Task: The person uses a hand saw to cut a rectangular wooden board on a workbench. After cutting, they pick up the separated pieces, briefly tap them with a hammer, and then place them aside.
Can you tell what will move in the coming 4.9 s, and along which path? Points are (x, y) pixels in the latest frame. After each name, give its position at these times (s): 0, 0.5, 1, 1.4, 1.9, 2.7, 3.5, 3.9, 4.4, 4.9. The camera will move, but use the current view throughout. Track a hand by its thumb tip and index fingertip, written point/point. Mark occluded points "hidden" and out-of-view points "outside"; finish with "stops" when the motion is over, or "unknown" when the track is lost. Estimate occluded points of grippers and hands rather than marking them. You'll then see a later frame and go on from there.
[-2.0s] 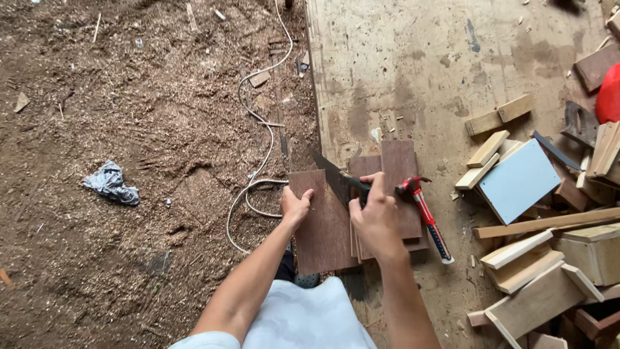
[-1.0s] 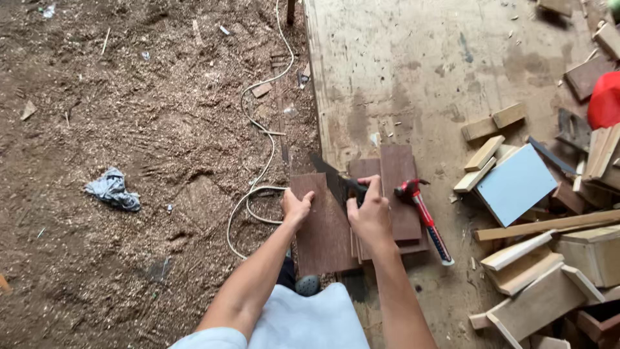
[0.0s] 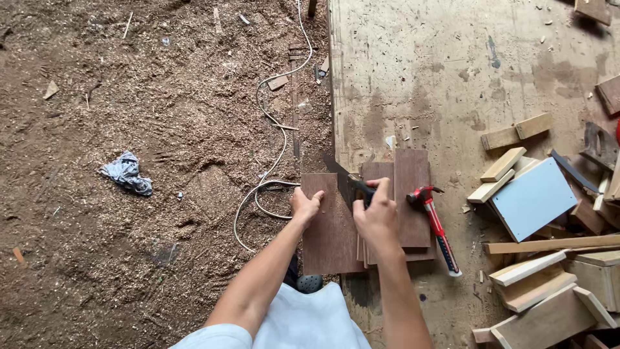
hand saw with dark handle: (348, 184) (344, 179) (361, 206) (347, 193) (344, 192) (344, 203) (345, 204) (348, 210) (356, 256) (351, 215)
reddish-brown rectangular wooden board: (332, 223) (331, 225) (328, 223) (328, 226) (323, 216) (323, 212) (326, 211) stops
left hand: (323, 192)/(305, 191) (323, 194)/(304, 193) (320, 193)/(303, 190) (321, 192)/(302, 189) (324, 186)/(320, 163) (325, 181)/(324, 156) (328, 158)/(321, 167) (327, 156)/(321, 170) stops
right hand: (359, 197)/(373, 183) (353, 211)/(365, 200) (380, 230)/(389, 212) (358, 215)/(369, 203) (345, 225)/(363, 213) (341, 251)/(357, 235) (343, 258)/(344, 261) (344, 271)/(346, 280) (365, 321)/(360, 324) (354, 278)/(351, 286)

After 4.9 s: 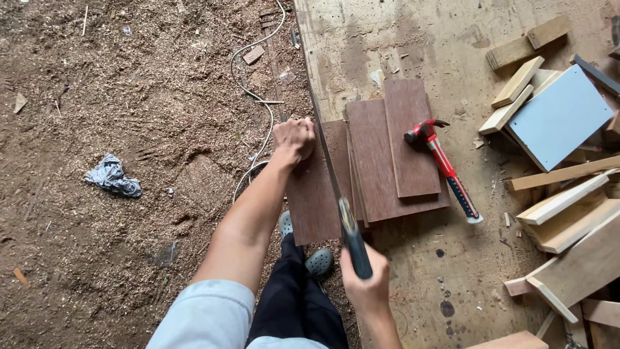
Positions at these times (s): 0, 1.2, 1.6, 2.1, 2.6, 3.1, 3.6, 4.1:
hand saw with dark handle: (335, 184) (335, 208) (327, 161) (337, 182) (338, 225) (321, 127) (348, 251) (323, 133)
right hand: (348, 259)/(345, 268) (347, 283)/(347, 290) (334, 223)/(333, 235) (346, 243)/(343, 254) (350, 288)/(352, 289) (328, 172)/(331, 186) (351, 269)/(353, 281) (330, 177)/(334, 190)

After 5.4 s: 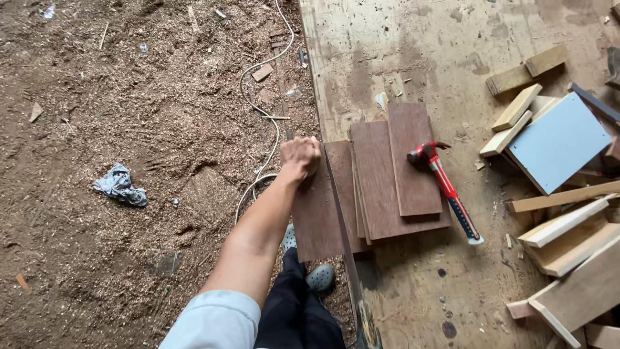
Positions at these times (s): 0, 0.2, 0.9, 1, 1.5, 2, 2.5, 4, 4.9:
hand saw with dark handle: (349, 257) (354, 253) (330, 151) (328, 145) (350, 254) (328, 156) (353, 252) (336, 177) (342, 190)
reddish-brown rectangular wooden board: (325, 201) (324, 199) (323, 196) (321, 189) (323, 188) (323, 189) (325, 183) (321, 193) (329, 198)
left hand: (312, 138)/(306, 154) (313, 137)/(308, 153) (314, 141)/(309, 139) (312, 138)/(306, 141) (312, 136)/(308, 143) (313, 136)/(308, 144) (314, 132)/(309, 141) (311, 136)/(305, 142) (318, 145)/(312, 152)
right hand: (349, 279)/(349, 291) (359, 283)/(358, 293) (331, 181)/(333, 192) (330, 180)/(332, 190) (361, 315)/(357, 321) (329, 192)/(332, 205) (367, 326)/(372, 314) (340, 227)/(337, 238) (345, 245)/(346, 255)

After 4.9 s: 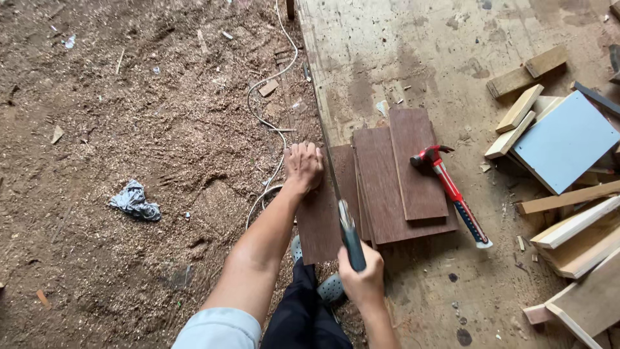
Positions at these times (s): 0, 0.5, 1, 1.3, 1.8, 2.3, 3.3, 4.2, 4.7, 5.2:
hand saw with dark handle: (339, 197) (349, 202) (341, 207) (344, 247) (322, 147) (344, 205) (336, 175) (333, 168) (328, 154) (336, 159)
reddish-brown rectangular wooden board: (328, 205) (329, 192) (329, 201) (329, 207) (326, 200) (326, 195) (325, 189) stops
left hand: (317, 153)/(311, 160) (319, 143)/(314, 149) (317, 146)/(312, 152) (317, 148)/(311, 153) (323, 159)/(310, 135) (322, 156)/(310, 130) (318, 152)/(307, 130) (318, 150)/(299, 130) stops
right hand: (343, 252)/(344, 262) (358, 259)/(358, 268) (348, 273)/(350, 282) (355, 328)/(360, 311) (333, 186)/(339, 196) (354, 271)/(373, 256) (355, 230)/(367, 197) (349, 221)/(363, 185) (338, 190)/(350, 160) (353, 195)/(365, 167)

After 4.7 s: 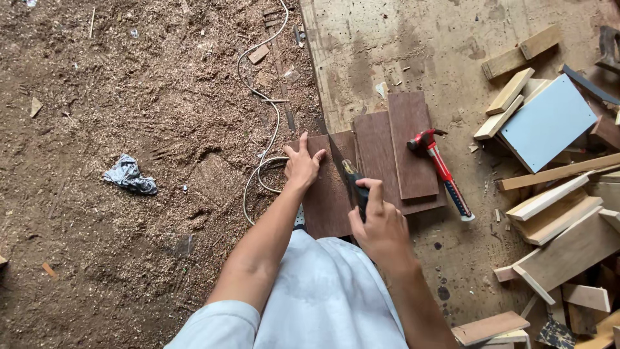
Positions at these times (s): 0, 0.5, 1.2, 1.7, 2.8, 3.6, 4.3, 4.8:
hand saw with dark handle: (346, 174) (354, 182) (354, 204) (346, 180) (340, 174) (345, 176) stops
left hand: (323, 151)/(304, 131) (322, 153)/(303, 134) (323, 155)/(306, 136) (323, 156)/(307, 138) (315, 154)/(303, 161) (315, 146)/(303, 154) stops
right hand: (354, 205)/(364, 181) (368, 212)/(378, 189) (371, 259)/(382, 236) (366, 225)/(377, 208) (353, 217)/(363, 201) (354, 218)/(365, 199) (350, 217)/(359, 200) (350, 216)/(361, 195)

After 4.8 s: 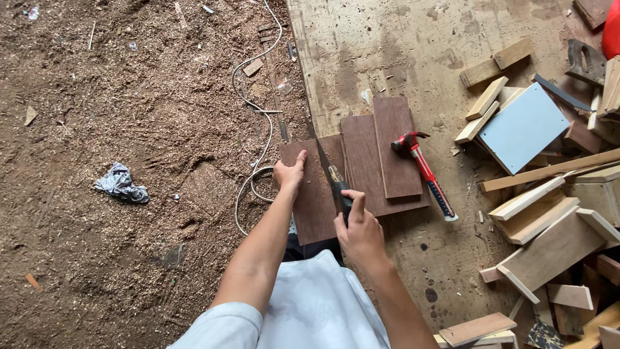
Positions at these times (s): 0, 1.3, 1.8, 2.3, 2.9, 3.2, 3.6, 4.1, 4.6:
hand saw with dark handle: (332, 175) (331, 181) (325, 197) (339, 216) (341, 233) (344, 223) (345, 226) (357, 250) (336, 210)
reddish-brown rectangular wooden board: (317, 190) (319, 194) (322, 204) (327, 226) (334, 229) (330, 231) (330, 231) (327, 225) (325, 225)
left hand: (306, 152)/(292, 161) (303, 160)/(291, 170) (300, 173)/(290, 183) (309, 190)/(297, 196) (314, 192)/(300, 198) (314, 193)/(298, 199) (314, 200)/(291, 185) (325, 213)/(321, 189) (324, 252)/(320, 192)
right hand: (338, 212)/(348, 192) (342, 221)/(348, 207) (341, 239)/(348, 220) (354, 259)/(358, 235) (349, 273)/(358, 255) (354, 266)/(361, 247) (357, 267)/(365, 248) (369, 279)/(378, 259) (342, 245)/(354, 225)

